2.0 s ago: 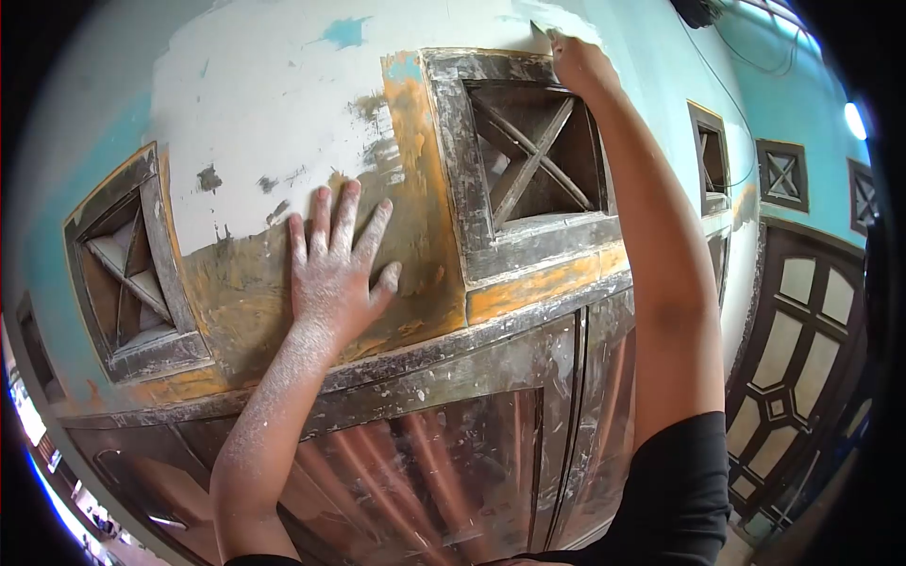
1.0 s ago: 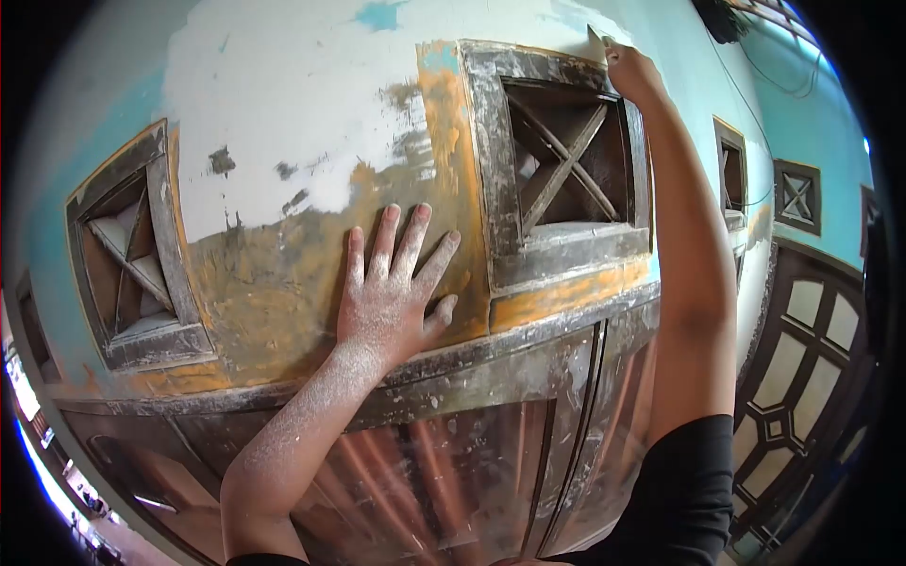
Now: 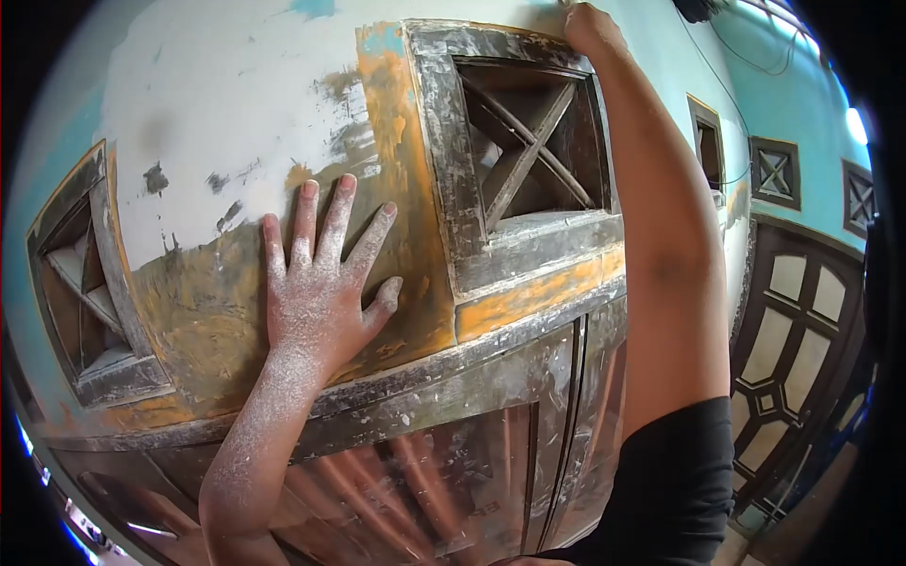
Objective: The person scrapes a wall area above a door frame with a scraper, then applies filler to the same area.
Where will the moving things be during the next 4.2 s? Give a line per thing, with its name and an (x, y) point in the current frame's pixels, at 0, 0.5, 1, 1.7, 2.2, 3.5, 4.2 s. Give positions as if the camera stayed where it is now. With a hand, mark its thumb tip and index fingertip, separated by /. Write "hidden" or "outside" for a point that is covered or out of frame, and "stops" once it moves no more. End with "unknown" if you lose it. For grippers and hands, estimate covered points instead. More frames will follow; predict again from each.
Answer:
metal scraper with yellow handle: (569, 6) (525, 29) (503, 21) (515, 21) (506, 34) (528, 22) (571, 27)
right hand: (568, 6)/(573, 17) (541, 47)/(531, 33) (516, 40)/(513, 32) (524, 36)/(522, 33) (518, 49)/(512, 41) (539, 36)/(533, 31) (579, 38)/(574, 33)

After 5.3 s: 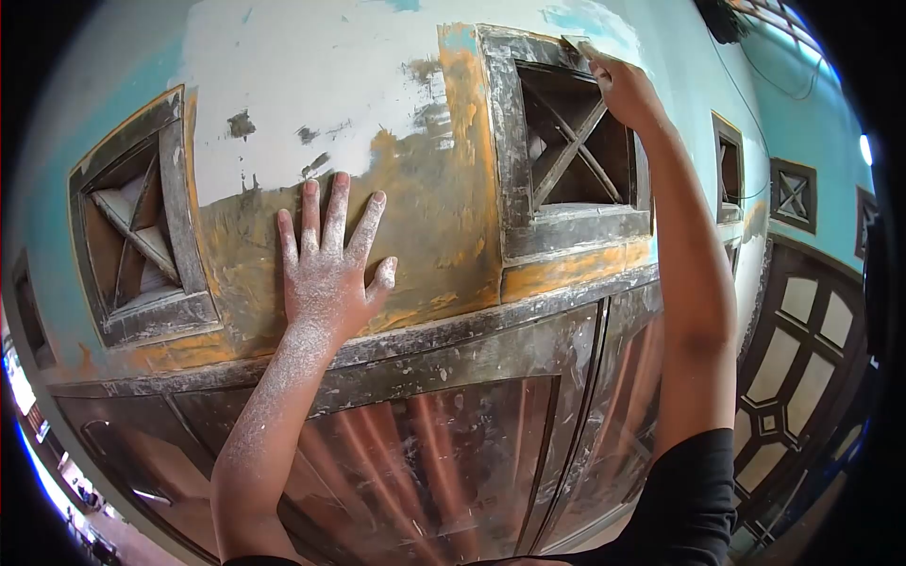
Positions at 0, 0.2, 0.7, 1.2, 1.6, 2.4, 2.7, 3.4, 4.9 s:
metal scraper with yellow handle: (582, 54) (577, 50) (616, 64) (631, 67) (619, 56) (590, 48) (572, 45) (534, 41) (339, 215)
right hand: (595, 69)/(587, 53) (580, 60)/(569, 41) (623, 77)/(616, 60) (635, 75)/(638, 66) (623, 60)/(621, 51) (594, 55)/(596, 44) (578, 49)/(576, 39) (542, 45)/(537, 38) (346, 222)/(352, 227)

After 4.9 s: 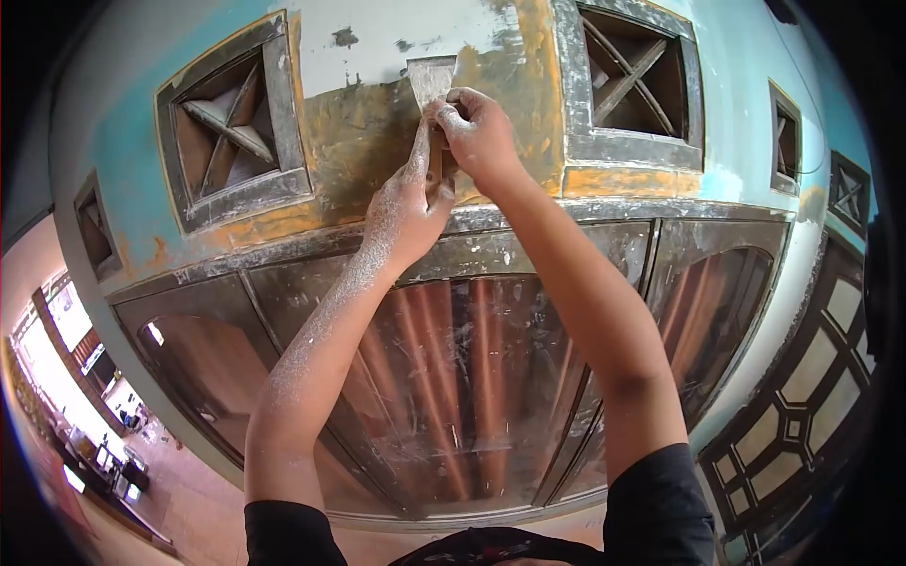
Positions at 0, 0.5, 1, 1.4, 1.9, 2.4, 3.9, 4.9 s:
metal scraper with yellow handle: (432, 102) (338, 69) (370, 18) (368, 4) hidden hidden hidden outside
left hand: (448, 178)/(422, 122) (343, 116)/(330, 77) (388, 57)/(358, 44) (384, 22)/(356, 3) (397, 8)/outside outside outside outside
right hand: (436, 108)/(440, 115) (475, 70)/(474, 37) (479, 83)/(477, 45) (478, 83)/(478, 45) (481, 96)/(481, 56) unknown

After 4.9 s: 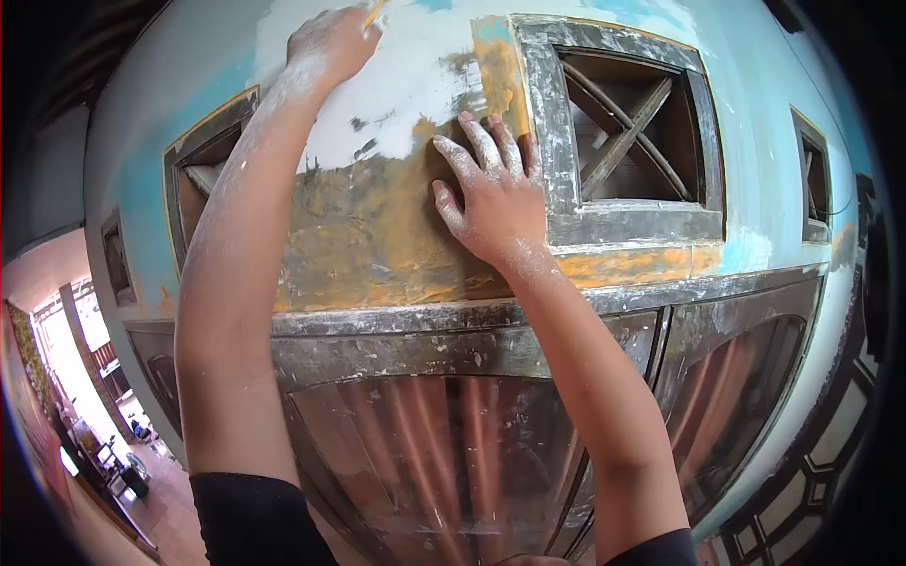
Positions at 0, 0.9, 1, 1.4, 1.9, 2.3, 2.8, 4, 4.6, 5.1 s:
metal scraper with yellow handle: (374, 14) outside (407, 1) outside (381, 11) (376, 80) (351, 157) (284, 146) (294, 160) (369, 250)
left hand: (368, 24)/(350, 12) (388, 11)/(367, 1) (408, 27)/(382, 13) outside (383, 40)/(364, 27) (374, 131)/(360, 96) (345, 217)/(337, 164) (298, 194)/(279, 156) (300, 222)/(288, 174) (364, 310)/(348, 250)
right hand: (443, 184)/(441, 138) (445, 187)/(449, 144) (445, 188)/(448, 143) (449, 193)/(451, 151) (455, 204)/(453, 158) (459, 213)/(455, 166) (466, 244)/(463, 197) (439, 207)/(441, 162) (445, 222)/(447, 174) (377, 294)/(371, 286)

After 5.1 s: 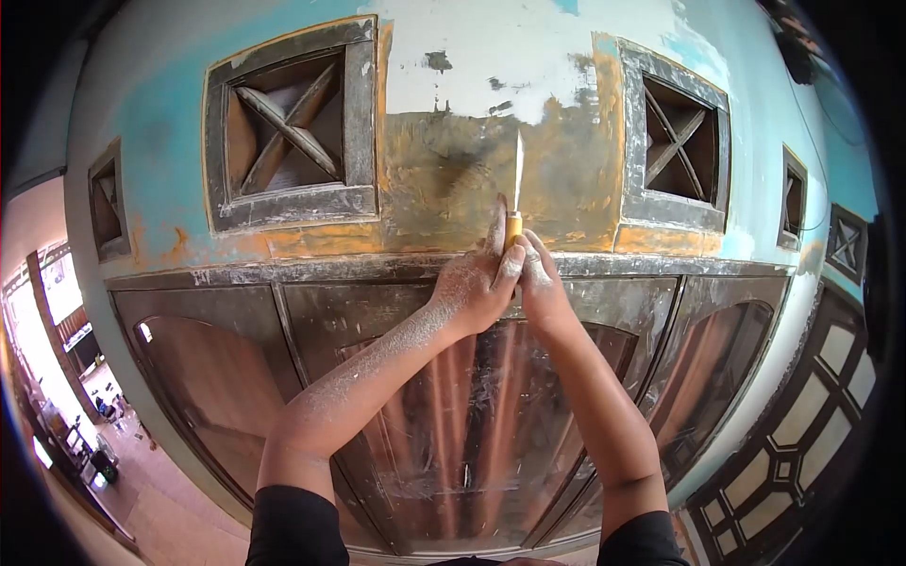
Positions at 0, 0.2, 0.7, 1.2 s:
metal scraper with yellow handle: (517, 195) (557, 176) (557, 150) (546, 143)
left hand: (516, 247)/(490, 193) (489, 222)/(481, 180) (425, 173)/(418, 122) unknown
right hand: (521, 235)/(500, 229) (547, 219)/(547, 214) (562, 203)/(575, 171) (543, 182)/(558, 168)

